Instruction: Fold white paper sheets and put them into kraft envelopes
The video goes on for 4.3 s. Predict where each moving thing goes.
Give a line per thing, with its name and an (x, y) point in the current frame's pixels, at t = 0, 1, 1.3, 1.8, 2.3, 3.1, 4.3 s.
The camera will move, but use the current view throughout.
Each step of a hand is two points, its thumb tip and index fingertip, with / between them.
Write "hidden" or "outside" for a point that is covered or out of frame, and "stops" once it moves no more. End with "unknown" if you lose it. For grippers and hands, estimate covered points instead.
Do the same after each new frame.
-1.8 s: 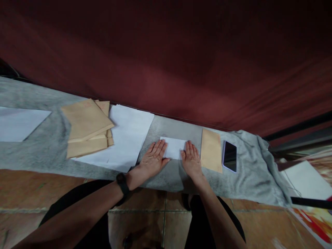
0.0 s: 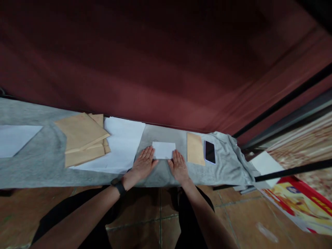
left hand: (156, 161)/(154, 151) (157, 153)/(159, 144) (159, 153)/(157, 143) (158, 152)/(153, 143) (155, 151)/(152, 143) (159, 153)/(162, 145) (158, 152)/(155, 143)
right hand: (170, 161)/(174, 153) (163, 151)/(166, 144) (167, 151)/(171, 144) (170, 151)/(175, 144) (173, 150)/(176, 144) (163, 151)/(163, 144) (169, 152)/(173, 145)

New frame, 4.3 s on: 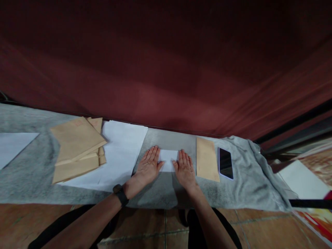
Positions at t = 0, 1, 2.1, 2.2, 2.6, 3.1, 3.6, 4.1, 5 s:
kraft envelope: (78, 138) (77, 136) (146, 148) (145, 152) (149, 161) (152, 158) (151, 157) (153, 159) (160, 169)
left hand: (162, 162)/(159, 150) (95, 149)/(89, 148) (162, 169)/(166, 158) (160, 175)/(163, 148) (153, 182)/(162, 149) (157, 172)/(166, 149) (158, 171)/(167, 150) (159, 172)/(169, 153) (151, 176)/(163, 157)
right hand: (174, 162)/(180, 152) (178, 162)/(180, 152) (163, 164)/(160, 161) (164, 168)/(160, 162) (170, 169)/(166, 164) (172, 165)/(169, 162) (178, 160)/(180, 155) (175, 163)/(172, 160) (177, 165)/(170, 165)

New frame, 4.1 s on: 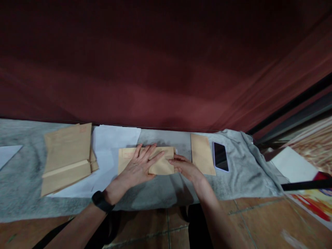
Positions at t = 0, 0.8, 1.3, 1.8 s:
kraft envelope: (147, 160) (155, 170) (158, 173) (150, 168)
left hand: (155, 173)/(164, 153) (147, 177)/(158, 157) (145, 181)/(160, 164) (146, 177)/(159, 158)

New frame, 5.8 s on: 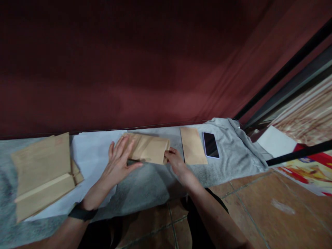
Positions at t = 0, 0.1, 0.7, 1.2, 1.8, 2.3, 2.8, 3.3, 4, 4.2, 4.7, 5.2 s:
kraft envelope: (146, 148) (146, 141) (141, 143) (152, 150) (152, 155) stops
left hand: (141, 161)/(134, 141) (134, 153)/(120, 137) (150, 156)/(149, 154) (147, 161)/(148, 156) (153, 154)/(156, 148) (159, 148)/(162, 141) (160, 151)/(163, 143) (160, 169)/(162, 158) (152, 180)/(158, 168) (151, 180)/(156, 167) (149, 177)/(155, 167) (144, 175)/(150, 164)
right hand: (162, 153)/(160, 154) (163, 152)/(161, 152) (158, 156)/(156, 155) (171, 150)/(168, 150) (156, 166)/(154, 155) (159, 167)/(151, 161) (160, 165)/(153, 167) (157, 158)/(153, 154) (158, 154)/(157, 144) (158, 160)/(157, 149) (157, 175)/(155, 160) (160, 171)/(155, 161)

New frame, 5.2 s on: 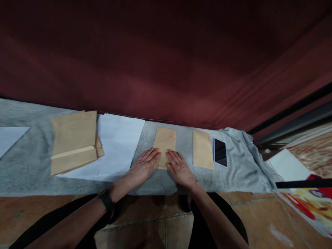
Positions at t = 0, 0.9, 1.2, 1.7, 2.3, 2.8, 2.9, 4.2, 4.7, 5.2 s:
left hand: (154, 164)/(160, 156) (150, 164)/(159, 154) (165, 183)/(168, 167) (164, 185)/(167, 167) (166, 187)/(170, 169) stops
right hand: (169, 165)/(166, 154) (160, 181)/(167, 164) (168, 178)/(168, 164) (167, 177)/(167, 163) (167, 146)/(167, 136) (167, 143)/(168, 134) (167, 148)/(167, 138) (155, 152)/(155, 145) (168, 154)/(167, 145) (168, 153)/(170, 143)

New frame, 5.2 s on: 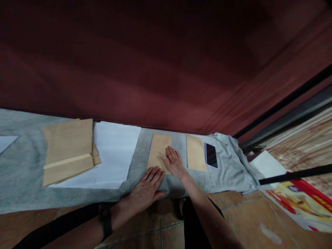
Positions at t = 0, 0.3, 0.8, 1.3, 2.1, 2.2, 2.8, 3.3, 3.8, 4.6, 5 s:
kraft envelope: (160, 153) (160, 153) (160, 153) (161, 153) (185, 146) (176, 147) (169, 152) stops
left hand: (165, 193)/(165, 174) (164, 192)/(164, 175) (163, 187)/(161, 170) (150, 172)/(154, 159) (165, 164)/(166, 160) (169, 166)/(169, 163) (165, 167)/(161, 170) (163, 170)/(159, 169) (162, 176)/(167, 170) (167, 194)/(172, 175) (163, 196)/(172, 177)
right hand: (164, 159)/(166, 148) (163, 171)/(165, 159) (164, 184)/(165, 170) (163, 178)/(162, 170) (181, 161)/(176, 164) (176, 164)/(174, 166) (167, 173)/(163, 178) (165, 169)/(161, 164) (161, 157)/(158, 151) (161, 153)/(159, 147) (164, 167)/(160, 160)

